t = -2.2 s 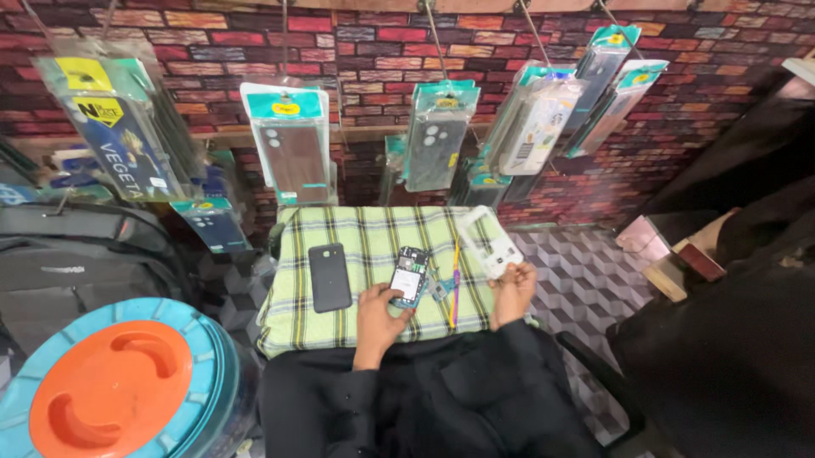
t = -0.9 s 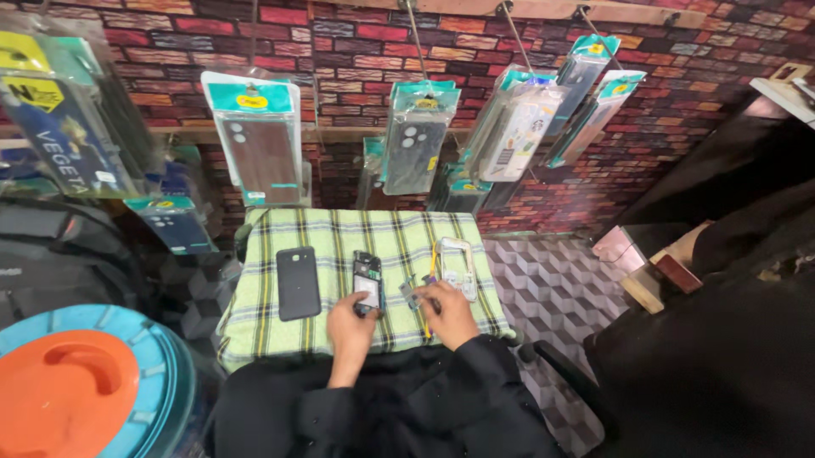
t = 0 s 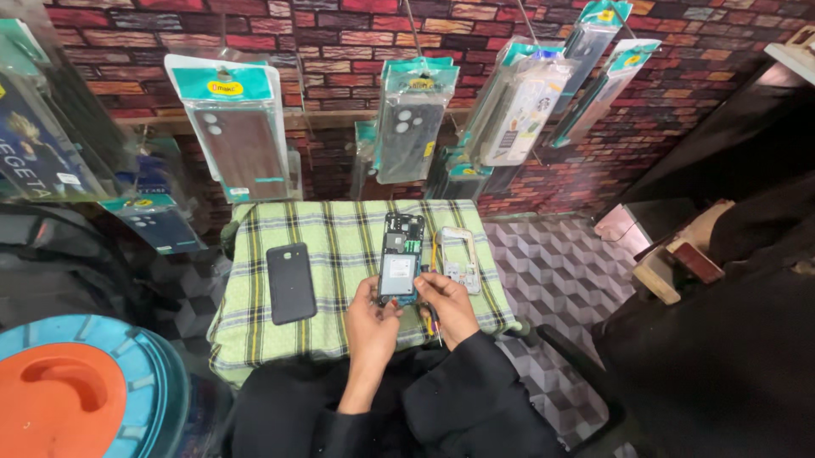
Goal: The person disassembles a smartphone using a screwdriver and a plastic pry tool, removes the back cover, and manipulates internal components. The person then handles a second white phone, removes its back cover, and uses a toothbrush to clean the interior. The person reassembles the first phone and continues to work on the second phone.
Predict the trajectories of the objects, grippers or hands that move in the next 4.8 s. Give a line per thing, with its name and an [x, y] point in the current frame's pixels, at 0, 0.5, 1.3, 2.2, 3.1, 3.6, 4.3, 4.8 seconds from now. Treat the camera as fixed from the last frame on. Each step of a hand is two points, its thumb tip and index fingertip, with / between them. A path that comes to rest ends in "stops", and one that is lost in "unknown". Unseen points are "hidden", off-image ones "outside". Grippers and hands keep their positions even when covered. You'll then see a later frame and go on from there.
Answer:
opened smartphone body with white label: [401, 258] [394, 274] [383, 276] [371, 273] [345, 272] [355, 274] [360, 276] [380, 301]
blue phone circuit board: [415, 288] [415, 288] [415, 288] [415, 288] [415, 288] [415, 288] [421, 256] [422, 260]
black and copper precision screwdriver: [433, 319] [436, 323] [430, 298] [436, 288] [476, 269] [465, 282] [438, 270] [438, 250]
left hand: [389, 307]/[387, 281] [405, 320]/[385, 285] [401, 316]/[385, 290] [385, 306]/[376, 280] [361, 303]/[353, 281] [367, 301]/[365, 284] [374, 302]/[366, 286] [379, 329]/[379, 308]
right hand: [420, 282]/[415, 281] [417, 291]/[416, 296] [408, 293]/[409, 303] [435, 287]/[418, 252] [468, 271]/[463, 259] [444, 281]/[448, 269] [417, 272]/[424, 265] [422, 271]/[424, 267]

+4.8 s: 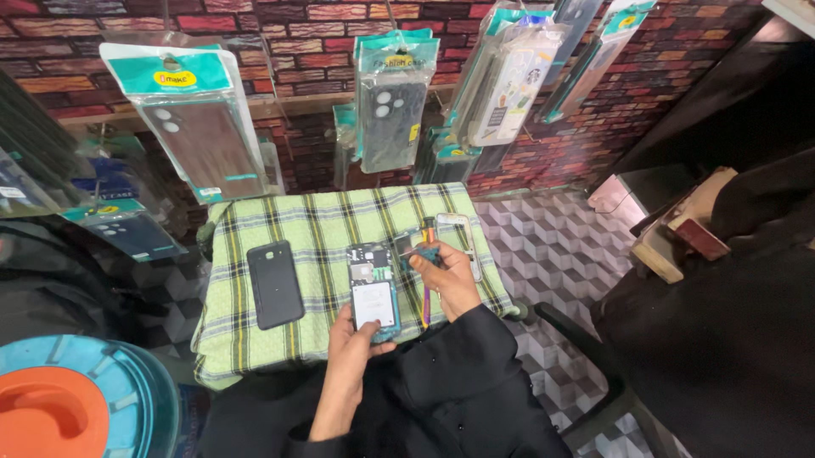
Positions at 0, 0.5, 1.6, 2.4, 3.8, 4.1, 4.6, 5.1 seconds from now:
opened smartphone body with white label: [373, 293] [385, 299] [388, 295] [391, 288] [379, 285] [377, 287] [370, 284] [369, 282]
blue phone circuit board: [414, 249] [383, 268] [400, 259] [414, 251] [370, 265] [370, 266] [364, 265] [364, 262]
black and copper precision screwdriver: [430, 237] [424, 242] [430, 241] [440, 243] [402, 252] [398, 252] stops
left hand: [375, 321]/[373, 300] [383, 326]/[385, 309] [386, 320]/[389, 301] [393, 315]/[382, 298] [387, 309]/[381, 287] [386, 311]/[379, 289] [379, 314]/[370, 294] [377, 309]/[369, 290]
right hand: [415, 260]/[417, 255] [407, 261]/[405, 260] [415, 255]/[411, 252] [414, 256]/[424, 263] [375, 284]/[391, 249] [367, 293]/[388, 252] [363, 293]/[386, 258] [363, 290]/[384, 260]

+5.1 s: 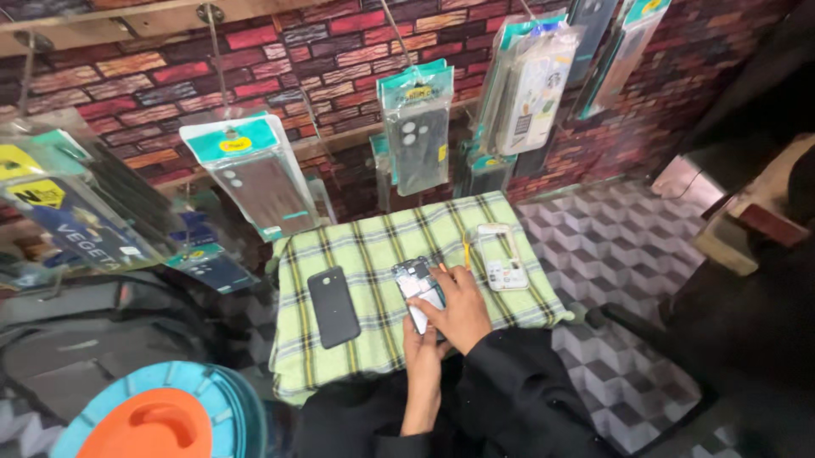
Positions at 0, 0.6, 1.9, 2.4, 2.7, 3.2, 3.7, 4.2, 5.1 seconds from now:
opened smartphone body with white label: [420, 295] [422, 301] [412, 298] [374, 311] [365, 307] [358, 310] [366, 312] [374, 313] [388, 309]
blue phone circuit board: [413, 277] [415, 285] [403, 279] [367, 289] [360, 285] [352, 288] [359, 291] [366, 293] [379, 285]
black and copper precision screwdriver: [441, 267] [429, 274] [434, 278] [398, 292] [392, 289] [385, 289] [391, 290] [399, 290] [410, 280]
left hand: [430, 321]/[422, 303] [435, 324]/[432, 309] [472, 434]/[459, 387] [476, 456]/[470, 412] outside/[465, 431] outside/[484, 429] outside/[485, 445] [496, 438]/[501, 417] [377, 295]/[373, 278]
right hand: [414, 304]/[432, 274] [419, 307]/[425, 289] [421, 285]/[419, 265] [382, 297]/[384, 274] [374, 293]/[376, 270] [367, 293]/[370, 269] [376, 296]/[375, 272] [384, 298]/[379, 281] [396, 295]/[400, 255]

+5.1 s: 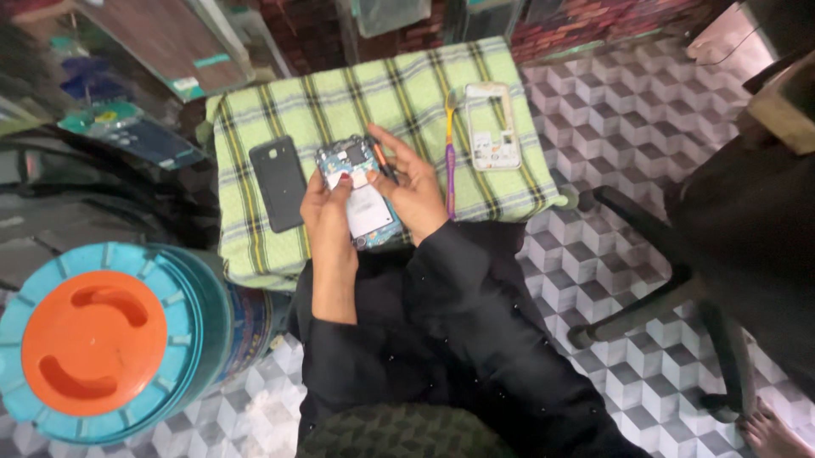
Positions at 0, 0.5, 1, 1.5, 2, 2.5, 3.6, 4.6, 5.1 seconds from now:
opened smartphone body with white label: [359, 192] [360, 190] [363, 187] [372, 190] [365, 191] [367, 191] [367, 174] [389, 163] [413, 166]
blue phone circuit board: [348, 164] [348, 160] [350, 156] [354, 155] [352, 161] [354, 162] [354, 147] [370, 143] [398, 150]
black and copper precision screwdriver: [383, 159] [384, 158] [388, 156] [389, 150] [391, 158] [397, 154] [413, 160] [434, 144] [440, 169]
left hand: [347, 176]/[343, 156] [341, 172]/[337, 152] [345, 171]/[343, 153] [350, 169]/[348, 151] [348, 176]/[346, 160] [348, 172]/[349, 161] [367, 172]/[356, 151] [384, 158]/[366, 140] [417, 161]/[397, 145]
right hand: [367, 177]/[372, 128] [375, 169]/[375, 141] [369, 178]/[379, 136] [380, 162]/[380, 138] [377, 171]/[377, 150] [380, 161]/[375, 158] [390, 162]/[383, 145] [426, 145]/[415, 131] [412, 149]/[410, 136]

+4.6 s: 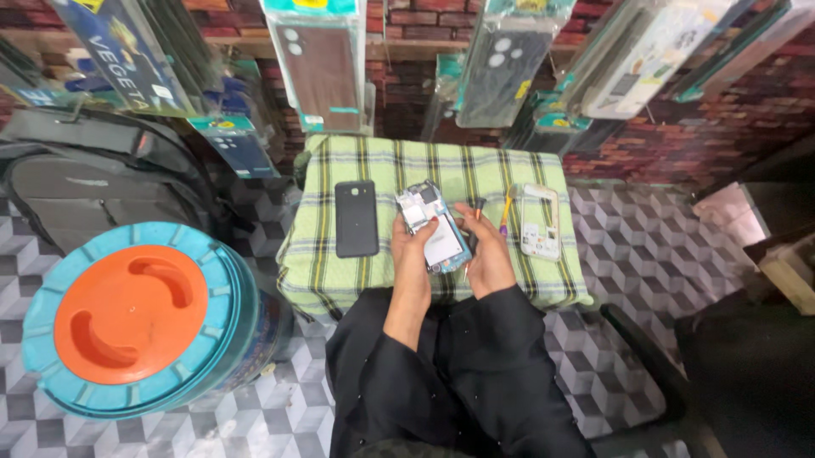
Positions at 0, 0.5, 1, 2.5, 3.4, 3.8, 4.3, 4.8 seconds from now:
opened smartphone body with white label: [433, 228] [450, 236] [432, 229] [431, 247] [447, 265] stops
blue phone circuit board: [422, 206] [440, 219] [430, 225] [421, 221] [438, 240] stops
black and copper precision screwdriver: [475, 223] [489, 242] [393, 222] [466, 235] [470, 241] [463, 242] stops
left hand: [433, 221]/[420, 203] [455, 233]/[439, 215] [437, 234]/[438, 226] [413, 241]/[420, 230] [434, 250]/[428, 235] stops
right hand: [469, 222]/[461, 207] [469, 220]/[473, 208] [404, 228]/[394, 214] [478, 238]/[468, 226] [474, 241]/[466, 230] [468, 243]/[460, 232] stops

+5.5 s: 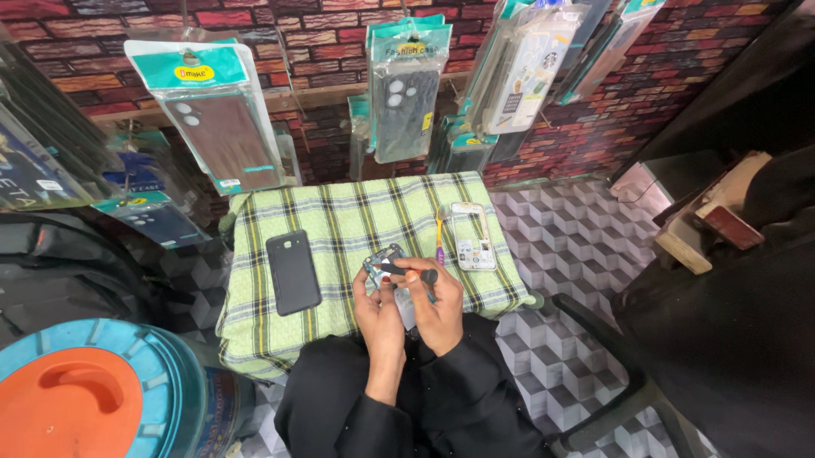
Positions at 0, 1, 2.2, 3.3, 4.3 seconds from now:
opened smartphone body with white label: [397, 289] [392, 295] [387, 292] [352, 262] [357, 258]
blue phone circuit board: [383, 267] [381, 273] [370, 270] [330, 245] [336, 246]
black and copper precision screwdriver: [405, 272] [398, 238] [432, 234] [417, 259] [426, 259]
left hand: [386, 279]/[374, 265] [387, 287]/[374, 272] [371, 286]/[356, 271] [327, 265]/[312, 251] [384, 280]/[349, 246]
right hand: [407, 272]/[399, 262] [391, 245]/[415, 216] [435, 234]/[469, 209] [403, 261]/[399, 257] [422, 258]/[423, 218]

